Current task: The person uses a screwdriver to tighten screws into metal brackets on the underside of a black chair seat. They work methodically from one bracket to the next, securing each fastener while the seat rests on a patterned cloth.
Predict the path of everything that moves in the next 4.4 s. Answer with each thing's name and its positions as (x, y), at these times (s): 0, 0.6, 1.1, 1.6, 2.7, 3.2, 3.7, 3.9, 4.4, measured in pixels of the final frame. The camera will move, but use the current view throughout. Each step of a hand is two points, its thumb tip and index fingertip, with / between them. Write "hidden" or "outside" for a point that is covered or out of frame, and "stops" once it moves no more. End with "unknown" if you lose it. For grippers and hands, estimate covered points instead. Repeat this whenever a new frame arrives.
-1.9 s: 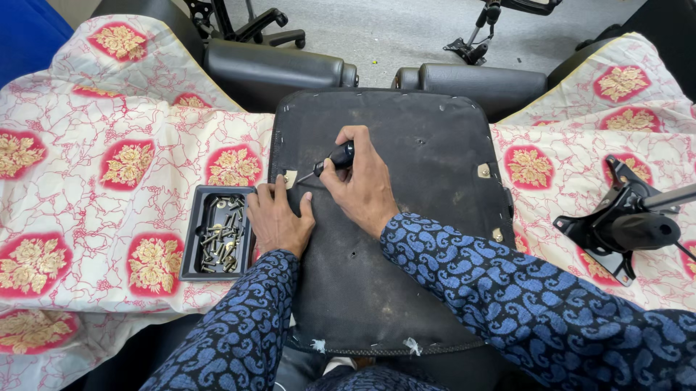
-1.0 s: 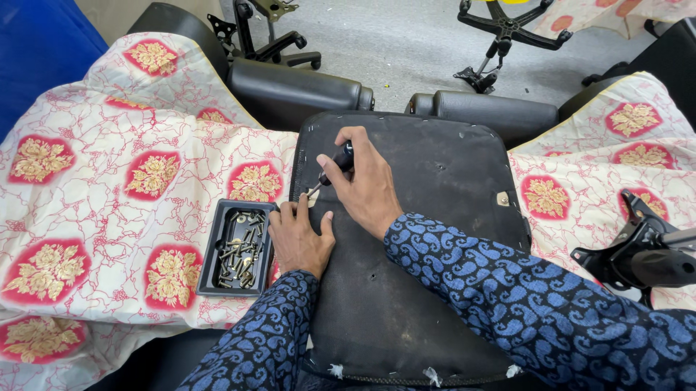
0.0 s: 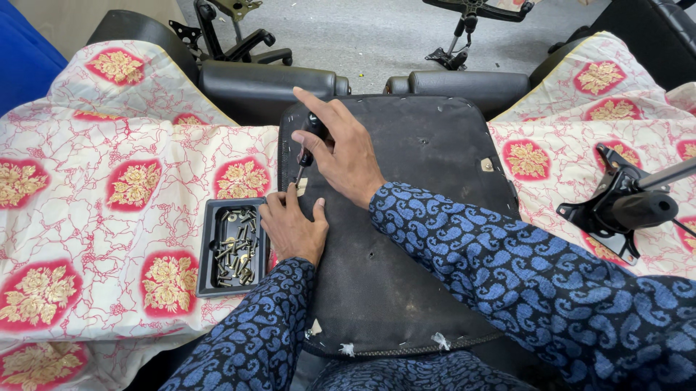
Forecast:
left hand: (321, 202)/(292, 185) (323, 209)/(290, 189) (326, 213)/(291, 188) stops
right hand: (295, 135)/(300, 89) (305, 128)/(302, 95) (307, 116)/(296, 92) (305, 118)/(299, 95) (290, 107)/(291, 99) (288, 114)/(285, 101) (307, 109)/(301, 98) (298, 117)/(296, 95) (295, 108)/(293, 90)

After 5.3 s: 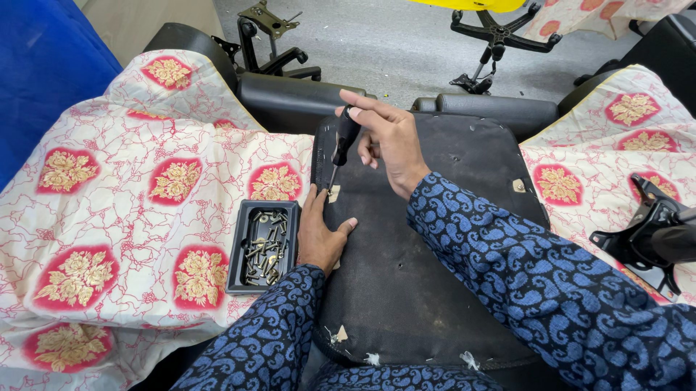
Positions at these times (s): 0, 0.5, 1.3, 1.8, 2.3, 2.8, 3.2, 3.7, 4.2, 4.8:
right hand: (351, 110)/(344, 97) (365, 112)/(353, 94) (365, 118)/(348, 100) (367, 115)/(358, 94) (358, 117)/(356, 100) (356, 115)/(355, 98) (360, 114)/(352, 99) (358, 116)/(347, 104) stops

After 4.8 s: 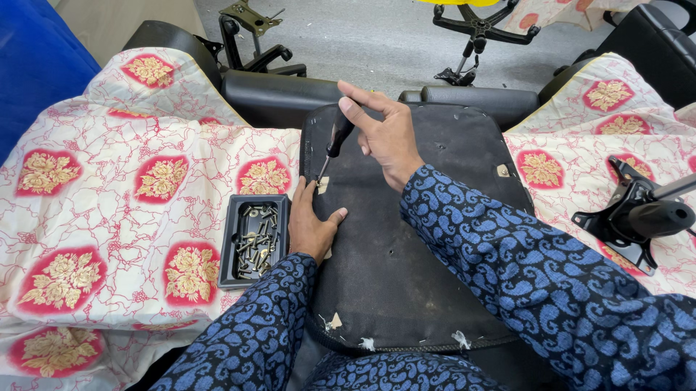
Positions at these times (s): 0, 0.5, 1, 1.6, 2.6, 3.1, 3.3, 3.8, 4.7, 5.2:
right hand: (342, 104)/(337, 87) (343, 103)/(341, 86) (353, 104)/(342, 90) (354, 101)/(345, 89) (355, 105)/(353, 88) (348, 107)/(346, 90) (343, 109)/(341, 86) (342, 107)/(338, 91) (353, 109)/(341, 91) (355, 109)/(343, 89)

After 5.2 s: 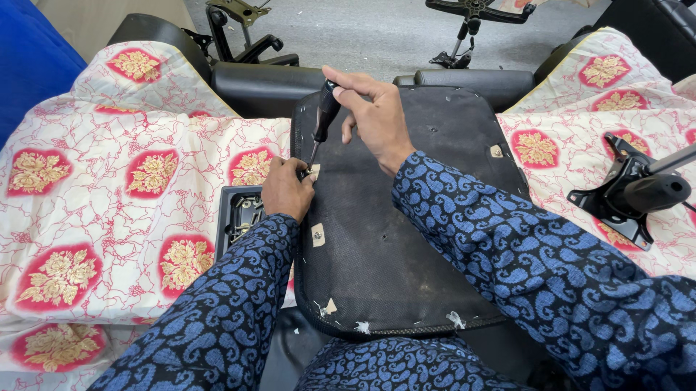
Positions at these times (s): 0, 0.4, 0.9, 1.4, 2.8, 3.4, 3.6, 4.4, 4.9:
right hand: (336, 92)/(323, 72) (328, 94)/(322, 77) (323, 96)/(321, 85) (324, 101)/(317, 85) (330, 95)/(319, 76) (331, 95)/(320, 78) (321, 97)/(317, 85) (322, 95)/(313, 77) (330, 93)/(321, 78)

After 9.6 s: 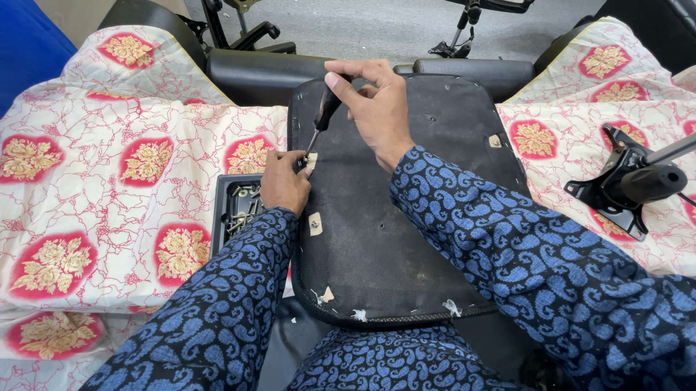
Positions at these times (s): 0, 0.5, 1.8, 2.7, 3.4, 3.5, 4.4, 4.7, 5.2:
right hand: (328, 79)/(326, 65) (326, 80)/(324, 69) (336, 74)/(331, 50) (327, 76)/(326, 58) (333, 76)/(331, 56) (340, 76)/(332, 53) (326, 80)/(327, 63) (338, 78)/(327, 63) (344, 81)/(326, 57)

